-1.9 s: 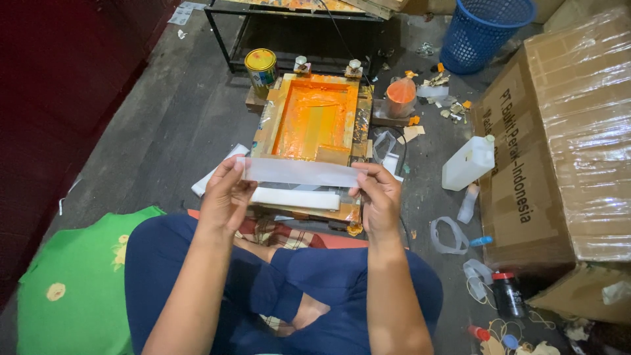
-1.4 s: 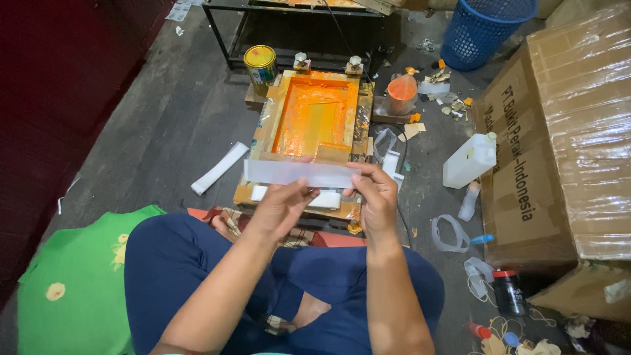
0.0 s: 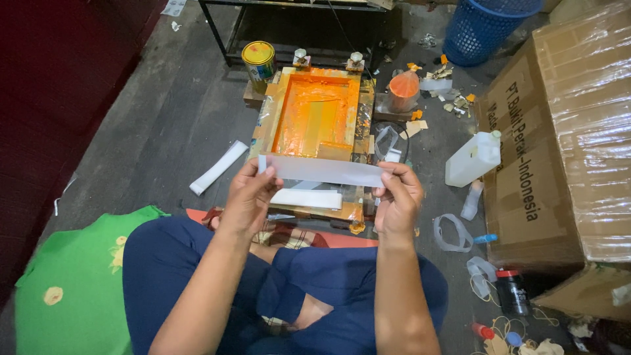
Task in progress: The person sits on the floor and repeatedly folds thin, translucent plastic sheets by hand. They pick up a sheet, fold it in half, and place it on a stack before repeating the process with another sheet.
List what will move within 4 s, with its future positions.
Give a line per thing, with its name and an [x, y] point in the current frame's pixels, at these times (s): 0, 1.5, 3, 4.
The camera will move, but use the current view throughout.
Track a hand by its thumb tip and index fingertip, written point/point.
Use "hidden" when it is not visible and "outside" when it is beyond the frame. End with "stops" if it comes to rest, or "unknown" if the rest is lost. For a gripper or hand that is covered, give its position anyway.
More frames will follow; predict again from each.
translucent plastic strip: [321, 171] [321, 167] [323, 173] [347, 193]
left hand: [273, 169]/[271, 161] [262, 170]/[258, 165] [272, 179]/[260, 163] [294, 194]/[285, 175]
right hand: [386, 175]/[383, 162] [379, 174]/[378, 164] [374, 175]/[388, 158] [331, 194]/[323, 176]

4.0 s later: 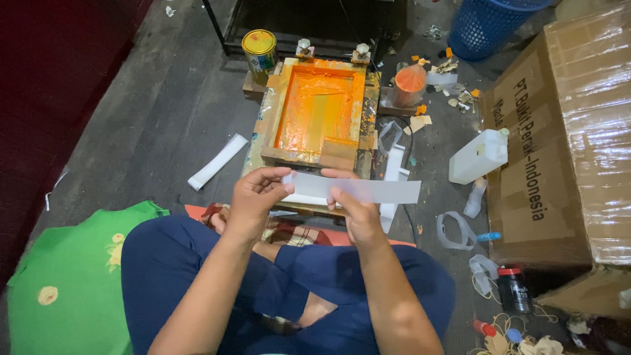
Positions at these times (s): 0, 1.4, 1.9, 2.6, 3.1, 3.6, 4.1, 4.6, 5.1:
translucent plastic strip: [351, 189] [348, 195] [334, 191] [310, 184] [298, 178] [290, 176] [291, 175] [290, 174] [286, 180]
left hand: [296, 190]/[287, 169] [293, 189]/[287, 173] [277, 180]/[271, 166] [255, 173]/[248, 160] [243, 169]/[233, 161] [236, 170]/[219, 162] [235, 166]/[216, 156] [273, 177]/[271, 153] [331, 187]/[333, 166]
right hand: [334, 190]/[326, 172] [324, 190]/[320, 176] [327, 188]/[322, 174] [330, 188]/[327, 171] [338, 184]/[335, 167] [343, 185]/[339, 166] [345, 182]/[343, 166] [348, 181]/[347, 166] [345, 188]/[350, 177]

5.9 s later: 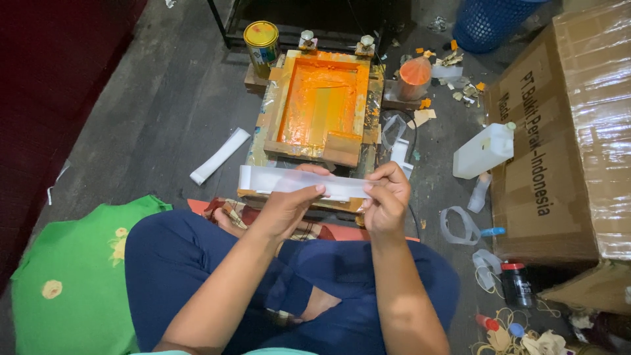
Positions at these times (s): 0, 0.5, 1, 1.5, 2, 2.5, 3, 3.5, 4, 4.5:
translucent plastic strip: [306, 182] [331, 182] [339, 182] [325, 182] [285, 190] [262, 185] [241, 163] [238, 150] [238, 156] [242, 156]
left hand: [327, 187]/[326, 170] [308, 182]/[305, 168] [298, 178]/[295, 164] [283, 179]/[279, 165] [247, 192]/[249, 182] [225, 190]/[231, 186] [222, 179]/[227, 172] [226, 174]/[224, 168] [230, 178]/[224, 171] [224, 179]/[220, 171]
right hand: [367, 187]/[375, 179] [392, 183]/[399, 177] [402, 184]/[409, 177] [388, 185]/[395, 176] [324, 192]/[321, 179] [295, 190]/[293, 173] [269, 150]/[263, 135] [257, 127]/[247, 120] [253, 137]/[251, 137] [263, 151]/[261, 145]

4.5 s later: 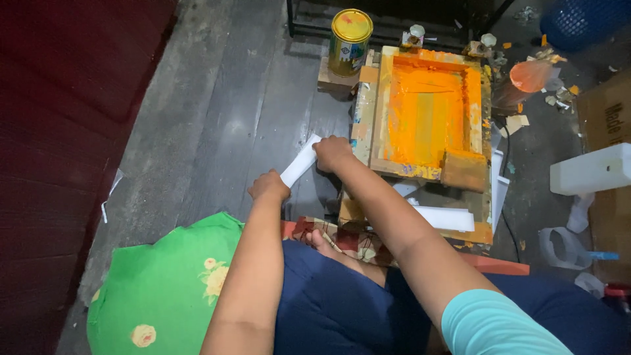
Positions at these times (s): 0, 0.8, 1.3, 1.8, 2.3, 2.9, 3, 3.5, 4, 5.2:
right hand: [325, 159]/[320, 151] [324, 162]/[314, 139] [322, 153]/[319, 142] [321, 155]/[307, 141] [323, 160]/[315, 144] [323, 165]/[318, 145] stops

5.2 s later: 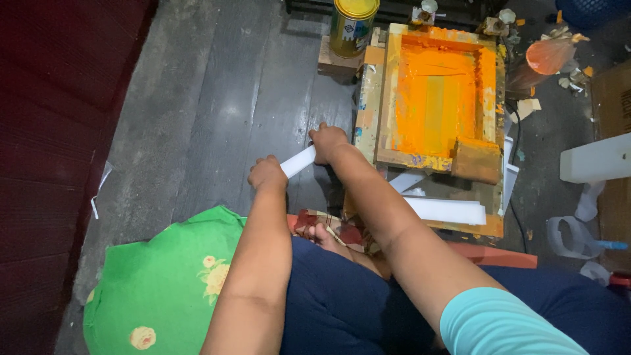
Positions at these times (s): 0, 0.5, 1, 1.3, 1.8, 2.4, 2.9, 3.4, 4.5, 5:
stack of folded white plastic strips: [298, 162] [298, 162] [298, 163] [297, 162] [296, 163] [297, 183] stops
stack of flat white plastic strips: [435, 210] [435, 210] [435, 210] [435, 210] [435, 210] [435, 210] [435, 210] [435, 210] [411, 219] [412, 219]
left hand: [275, 175]/[270, 166] [275, 176]/[269, 166] [276, 175]/[269, 166] [277, 175]/[269, 166] [278, 177]/[268, 164] [283, 182]/[261, 139] [319, 172]/[293, 135] [407, 236]/[417, 197] [392, 231]/[402, 209] [380, 230]/[400, 210]
right hand: [322, 153]/[315, 136] [322, 154]/[314, 135] [322, 154]/[314, 134] [321, 154]/[314, 134] [316, 154]/[315, 134] [314, 149]/[312, 136] [394, 214]/[390, 182] [454, 235]/[462, 190] [445, 238]/[432, 221] [447, 241]/[441, 218]

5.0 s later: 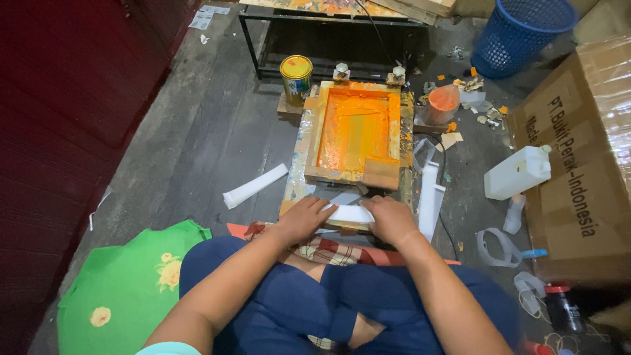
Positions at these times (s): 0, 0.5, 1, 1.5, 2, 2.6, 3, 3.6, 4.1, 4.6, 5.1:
left hand: [323, 222]/[335, 204] [326, 220]/[337, 203] [330, 219]/[332, 200] [322, 221]/[324, 200] stops

